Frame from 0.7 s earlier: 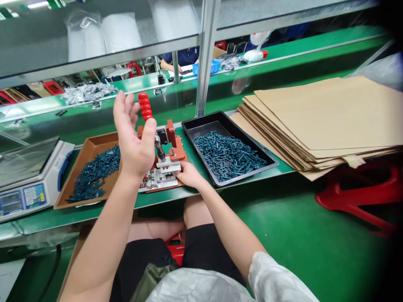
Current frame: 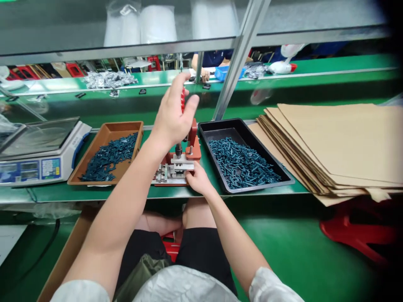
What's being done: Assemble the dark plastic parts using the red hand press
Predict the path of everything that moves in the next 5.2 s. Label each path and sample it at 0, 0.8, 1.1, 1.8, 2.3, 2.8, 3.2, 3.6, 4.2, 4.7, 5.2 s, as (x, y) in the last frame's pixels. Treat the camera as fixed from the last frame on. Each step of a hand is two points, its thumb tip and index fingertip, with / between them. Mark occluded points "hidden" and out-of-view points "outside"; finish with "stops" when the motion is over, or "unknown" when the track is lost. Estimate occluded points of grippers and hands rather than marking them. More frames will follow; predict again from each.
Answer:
flat dark plastic part: hidden hidden hidden hidden hidden hidden (116, 168) (105, 164) (165, 171) hidden hidden
slim dark plastic part: hidden hidden hidden hidden hidden hidden (224, 165) (195, 179) (196, 170) (193, 170) (191, 172)
left hand: (196, 99)/(190, 73) (143, 163)/(154, 163) (143, 163)/(153, 164) (163, 219)/(169, 215) (97, 228)/(97, 223) (120, 174)/(117, 170) (118, 172)/(117, 169) (109, 166)/(109, 162) (169, 171)/(170, 170) (175, 170)/(176, 169) (174, 169)/(177, 166)
right hand: (187, 171)/(181, 165) (181, 171)/(176, 166) (184, 169)/(178, 167) (164, 220)/(157, 222) (225, 165)/(223, 162) (223, 173)/(222, 168) (227, 164)/(228, 163) (196, 180)/(196, 184) (195, 170)/(192, 170) (193, 171)/(191, 171) (192, 173)/(190, 173)

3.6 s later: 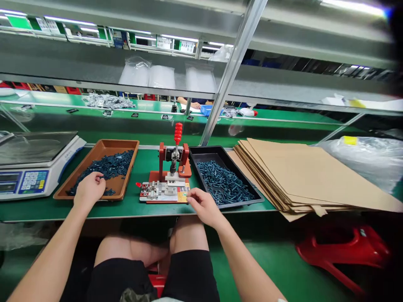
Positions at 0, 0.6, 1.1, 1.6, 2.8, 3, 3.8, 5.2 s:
flat dark plastic part: (100, 178) (159, 187) hidden hidden hidden hidden hidden hidden
slim dark plastic part: (188, 195) (188, 188) (184, 188) (183, 190) hidden hidden hidden hidden
left hand: (103, 180)/(103, 176) (163, 188)/(164, 187) (168, 187)/(169, 186) (167, 186)/(169, 184) (170, 193)/(169, 188) (170, 192)/(170, 188) (169, 194)/(170, 192) (165, 177)/(162, 166)
right hand: (188, 196)/(188, 200) (187, 188)/(184, 188) (185, 189)/(183, 189) (184, 190)/(182, 190) (174, 190)/(169, 188) (174, 190)/(169, 188) (175, 187)/(170, 184) (179, 187)/(175, 182)

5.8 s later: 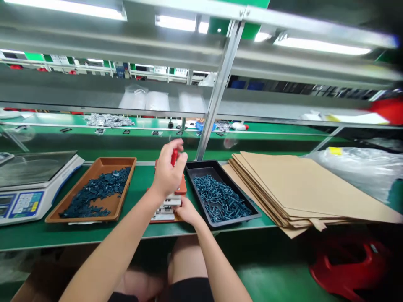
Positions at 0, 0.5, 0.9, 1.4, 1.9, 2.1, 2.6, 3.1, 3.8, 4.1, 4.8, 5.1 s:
small red toggle clamp handle: hidden hidden (146, 197) (131, 204) stops
flat dark plastic part: hidden hidden hidden hidden hidden hidden hidden (98, 206) (157, 205) hidden hidden hidden
slim dark plastic part: hidden hidden hidden hidden hidden hidden hidden (207, 198) (185, 206) (182, 205) hidden hidden
left hand: (184, 156)/(186, 147) (183, 152)/(180, 138) (154, 195)/(149, 184) (139, 204)/(132, 198) (88, 289)/(93, 288) (59, 299)/(58, 298) (98, 212)/(102, 208) (105, 205)/(99, 208) (158, 206)/(159, 206) (164, 204)/(165, 206) (166, 213)/(166, 206) (165, 212)/(166, 207)
right hand: (172, 206)/(168, 201) (173, 203)/(168, 201) (172, 206)/(167, 197) (176, 203)/(171, 198) (175, 238)/(167, 231) (212, 199)/(207, 198) (208, 204)/(208, 205) (209, 200)/(205, 200) (187, 208)/(182, 208) (185, 209)/(179, 206) (172, 206)/(170, 203) (170, 207)/(167, 203)

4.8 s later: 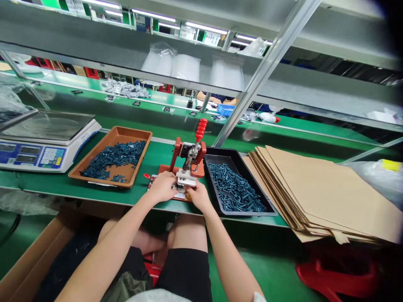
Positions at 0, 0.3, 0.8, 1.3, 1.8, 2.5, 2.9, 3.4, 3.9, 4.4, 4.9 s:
red ribbed press lever: (201, 130) (201, 130) (201, 130) (201, 130) (198, 166) (201, 128) stops
small red toggle clamp handle: (147, 176) (147, 176) (146, 172) hidden hidden (159, 175) (145, 174) stops
left hand: (177, 191)/(177, 185) (176, 190)/(178, 186) (152, 165)/(152, 159) (170, 162)/(168, 152) (215, 169)/(216, 157) (168, 171)/(164, 162) (148, 167)/(158, 170) (151, 229)/(156, 228) (98, 201)/(99, 196) (124, 171)/(122, 174) (125, 174)/(122, 174)
right hand: (185, 186)/(182, 183) (182, 187)/(179, 182) (183, 186)/(179, 182) (185, 185)/(182, 182) (185, 184)/(183, 178) (187, 186)/(182, 176) (181, 185)/(178, 176) (155, 238)/(145, 236) (223, 192)/(221, 187) (222, 191)/(219, 190) (215, 192)/(214, 192)

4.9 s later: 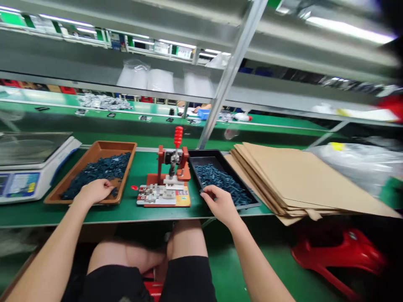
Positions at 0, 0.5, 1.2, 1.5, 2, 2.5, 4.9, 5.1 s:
red ribbed press lever: (178, 137) (178, 137) (178, 137) (178, 137) (178, 137) (178, 137) (186, 171) (186, 167)
flat dark plastic part: hidden (110, 176) (162, 187) hidden hidden hidden hidden hidden
slim dark plastic part: (203, 192) (184, 191) (185, 192) (185, 191) (185, 190) hidden hidden hidden
left hand: (113, 189)/(110, 189) (110, 182)/(111, 177) (164, 189)/(165, 189) (163, 188)/(166, 189) (169, 190)/(167, 186) (168, 198)/(167, 193) (193, 167)/(196, 157) (197, 162)/(195, 162)
right hand: (204, 193)/(203, 193) (186, 194)/(185, 192) (187, 194)/(184, 194) (187, 193)/(184, 194) (186, 193)/(184, 190) (173, 191)/(169, 186) (174, 189)/(171, 179) unknown

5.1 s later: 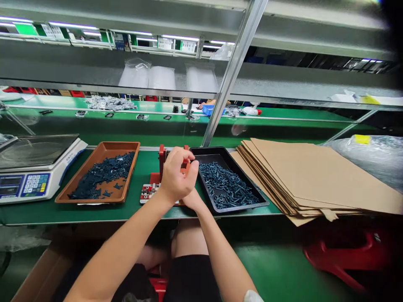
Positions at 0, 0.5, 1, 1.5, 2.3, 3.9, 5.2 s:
red ribbed press lever: (184, 168) (180, 132) (177, 135) stops
small red toggle clamp handle: hidden hidden (150, 188) (138, 185) stops
left hand: (194, 163)/(192, 162) (185, 131)/(185, 123) (150, 182)/(154, 183) (144, 183)/(145, 180) (79, 269)/(79, 264) unknown

